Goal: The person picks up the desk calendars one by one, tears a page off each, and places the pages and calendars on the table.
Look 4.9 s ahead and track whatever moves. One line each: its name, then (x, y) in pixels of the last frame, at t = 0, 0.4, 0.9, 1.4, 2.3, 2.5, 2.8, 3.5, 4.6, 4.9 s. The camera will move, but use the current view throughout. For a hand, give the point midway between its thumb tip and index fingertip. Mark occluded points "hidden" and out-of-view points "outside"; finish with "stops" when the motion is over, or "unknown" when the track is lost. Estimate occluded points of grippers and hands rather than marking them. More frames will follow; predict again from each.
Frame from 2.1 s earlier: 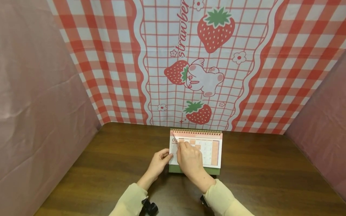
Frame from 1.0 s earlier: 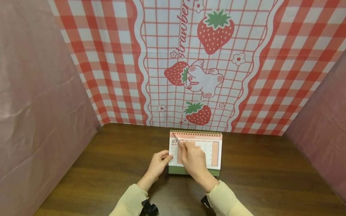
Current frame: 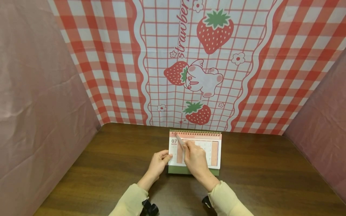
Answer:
white calendar page with pink edge: (200, 147) (200, 147) (201, 147) (201, 147) (201, 147) (201, 147) (202, 147) (201, 146) (192, 148) (192, 150)
right hand: (186, 145) (186, 145) (187, 145) (188, 145) (190, 145) (190, 146) (190, 146) (191, 145) (196, 146) (197, 148)

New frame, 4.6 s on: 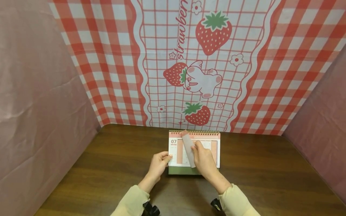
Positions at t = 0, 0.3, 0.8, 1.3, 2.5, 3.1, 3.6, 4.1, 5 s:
white calendar page with pink edge: (191, 149) (192, 150) (193, 149) (194, 150) (196, 150) (197, 151) (197, 151) (198, 151) (196, 148)
right hand: (196, 147) (196, 148) (198, 148) (200, 147) (202, 149) (203, 150) (204, 151) (203, 151) (198, 146)

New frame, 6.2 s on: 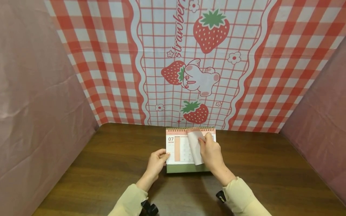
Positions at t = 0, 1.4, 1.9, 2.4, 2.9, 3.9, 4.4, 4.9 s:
white calendar page with pink edge: (197, 146) (200, 147) (202, 146) (203, 147) (204, 147) stops
right hand: (204, 140) (210, 140) (212, 141) (213, 141) (215, 142) stops

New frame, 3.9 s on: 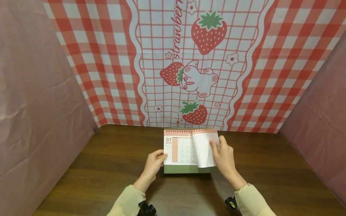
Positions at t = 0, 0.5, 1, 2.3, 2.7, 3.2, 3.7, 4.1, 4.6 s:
white calendar page with pink edge: (205, 148) (204, 148) (205, 148) (208, 150) (209, 149) (210, 150) (212, 151) stops
right hand: (216, 143) (217, 143) (216, 143) (220, 145) (221, 143) (221, 142) stops

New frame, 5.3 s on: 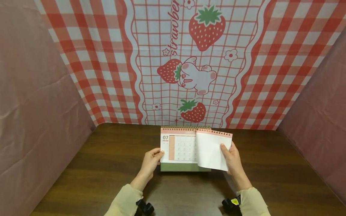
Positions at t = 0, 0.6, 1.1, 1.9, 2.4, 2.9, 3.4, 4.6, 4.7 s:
white calendar page with pink edge: (213, 149) (215, 145) (218, 142) (219, 141) (222, 141) (224, 143) (225, 141) (231, 137) (231, 137)
right hand: (224, 141) (227, 139) (231, 132) (236, 131) (238, 133) (242, 135) (243, 132) (251, 128) (251, 128)

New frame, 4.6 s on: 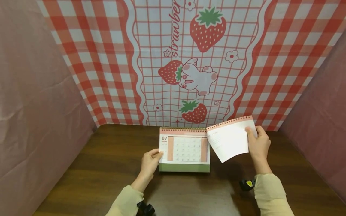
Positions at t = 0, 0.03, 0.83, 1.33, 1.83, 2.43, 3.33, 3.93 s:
white calendar page with pink edge: (232, 138) (232, 138) (247, 139) (256, 139) (255, 143) (252, 150) (246, 159) (243, 163)

